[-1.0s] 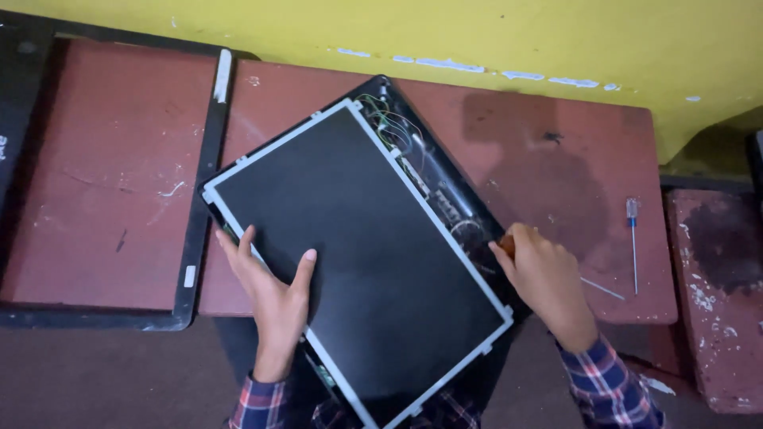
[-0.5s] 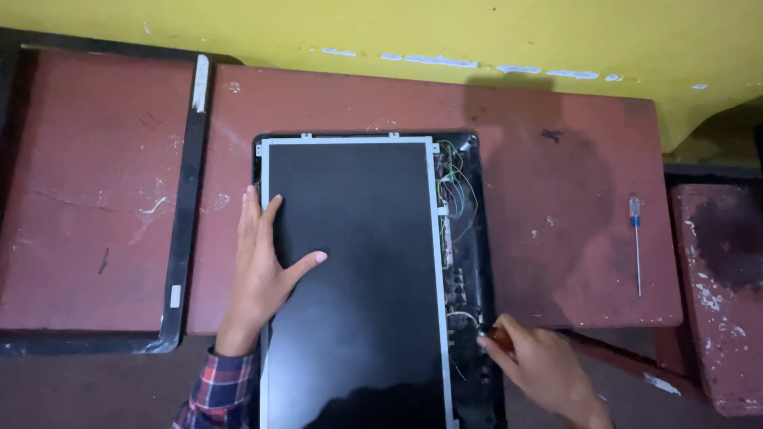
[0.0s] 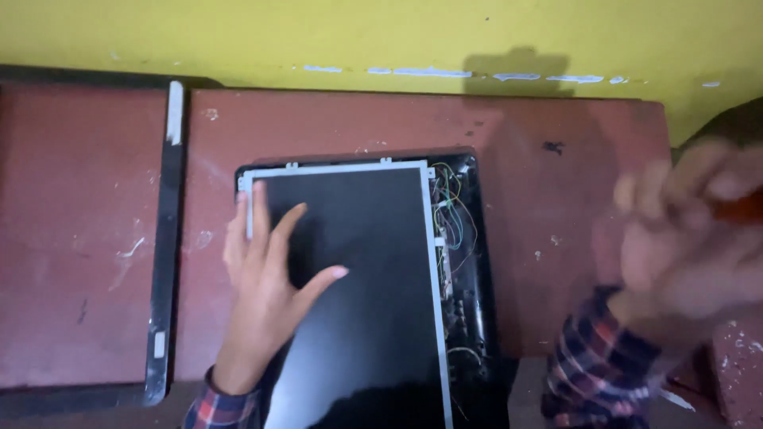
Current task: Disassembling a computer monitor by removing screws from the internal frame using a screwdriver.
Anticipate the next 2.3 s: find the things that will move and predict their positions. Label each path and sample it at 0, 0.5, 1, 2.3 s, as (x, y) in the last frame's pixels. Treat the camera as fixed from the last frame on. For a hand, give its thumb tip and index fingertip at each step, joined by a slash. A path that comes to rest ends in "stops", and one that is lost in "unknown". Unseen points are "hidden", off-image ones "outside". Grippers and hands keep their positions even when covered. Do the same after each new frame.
opened black computer monitor: (364, 310) (362, 251) stops
orange-handled screwdriver: (733, 209) (545, 41) (532, 40) (514, 57)
left hand: (341, 267)/(301, 209) (380, 134)/(397, 114) (383, 131)/(403, 132) (390, 143)/(398, 146)
right hand: outside/(707, 200) outside/(540, 51) (573, 1)/(525, 54) (551, 29)/(502, 69)

